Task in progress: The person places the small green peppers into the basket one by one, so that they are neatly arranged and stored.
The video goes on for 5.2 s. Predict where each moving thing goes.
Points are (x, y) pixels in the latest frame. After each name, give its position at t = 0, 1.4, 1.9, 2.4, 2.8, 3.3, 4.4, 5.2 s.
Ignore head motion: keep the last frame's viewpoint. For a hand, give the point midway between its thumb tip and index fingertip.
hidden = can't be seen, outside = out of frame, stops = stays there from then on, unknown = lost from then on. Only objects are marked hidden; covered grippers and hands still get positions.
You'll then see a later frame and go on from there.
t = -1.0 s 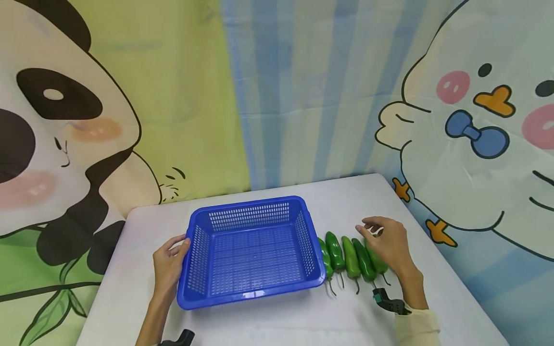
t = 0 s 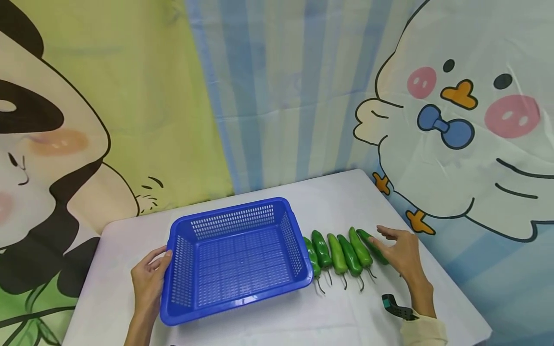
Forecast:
dark green pepper: (373, 247) (373, 242) (374, 242) (373, 241) (374, 241) (378, 238) (375, 235) (365, 232)

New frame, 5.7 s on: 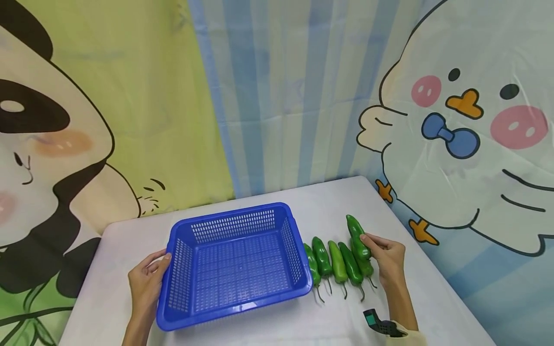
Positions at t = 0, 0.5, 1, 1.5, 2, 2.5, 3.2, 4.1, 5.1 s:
dark green pepper: (358, 237) (350, 234) (341, 232) (332, 236) (322, 233) (315, 232) (306, 235) (288, 236) (266, 239)
right hand: (364, 236) (356, 232) (345, 231) (338, 234) (327, 230) (320, 231) (310, 232) (291, 234) (269, 238)

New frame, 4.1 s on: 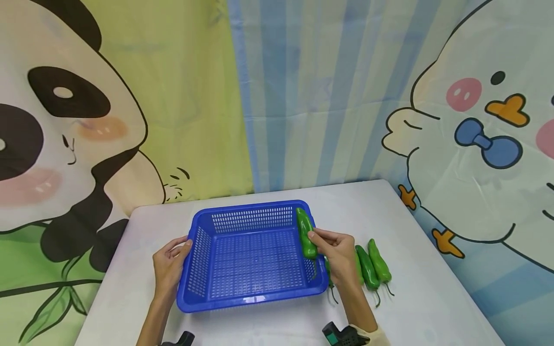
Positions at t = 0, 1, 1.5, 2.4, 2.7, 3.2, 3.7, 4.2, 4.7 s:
dark green pepper: (306, 234) (284, 235) (274, 234) (253, 237) (244, 241) (236, 241) (229, 244) (224, 245) (219, 247)
right hand: (309, 232) (287, 234) (276, 232) (253, 237) (244, 241) (236, 242) (230, 244) (224, 245) (220, 247)

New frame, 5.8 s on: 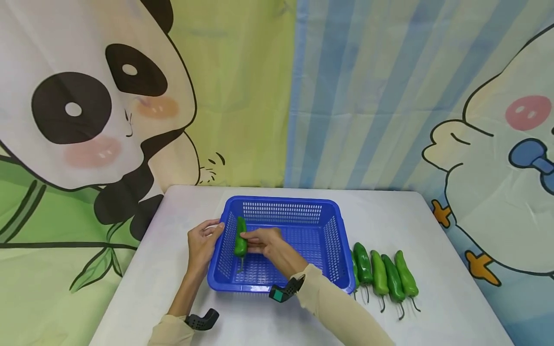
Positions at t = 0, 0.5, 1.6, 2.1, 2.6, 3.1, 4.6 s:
right hand: (241, 235) (243, 235) (244, 238) (245, 238) (247, 239) (248, 240) (269, 231)

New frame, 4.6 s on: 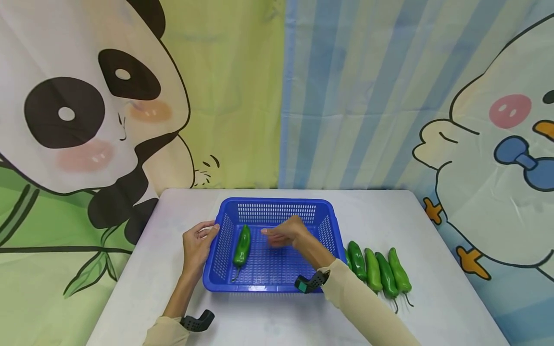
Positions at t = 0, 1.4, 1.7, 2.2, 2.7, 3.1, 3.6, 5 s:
right hand: (264, 231) (324, 211) (343, 212) (366, 221) (388, 234) (396, 242) (407, 253) (398, 269)

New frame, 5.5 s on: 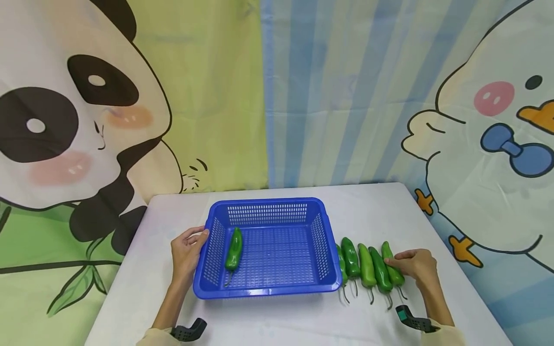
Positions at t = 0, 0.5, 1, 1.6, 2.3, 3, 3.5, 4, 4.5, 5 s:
light green pepper: (392, 264) (393, 264) (396, 261) (393, 250) (381, 240) (369, 231) (362, 229) (351, 227) (337, 227) (322, 228)
right hand: (392, 263) (392, 262) (396, 257) (394, 247) (385, 235) (373, 227) (365, 223) (354, 223) (338, 222) (323, 223)

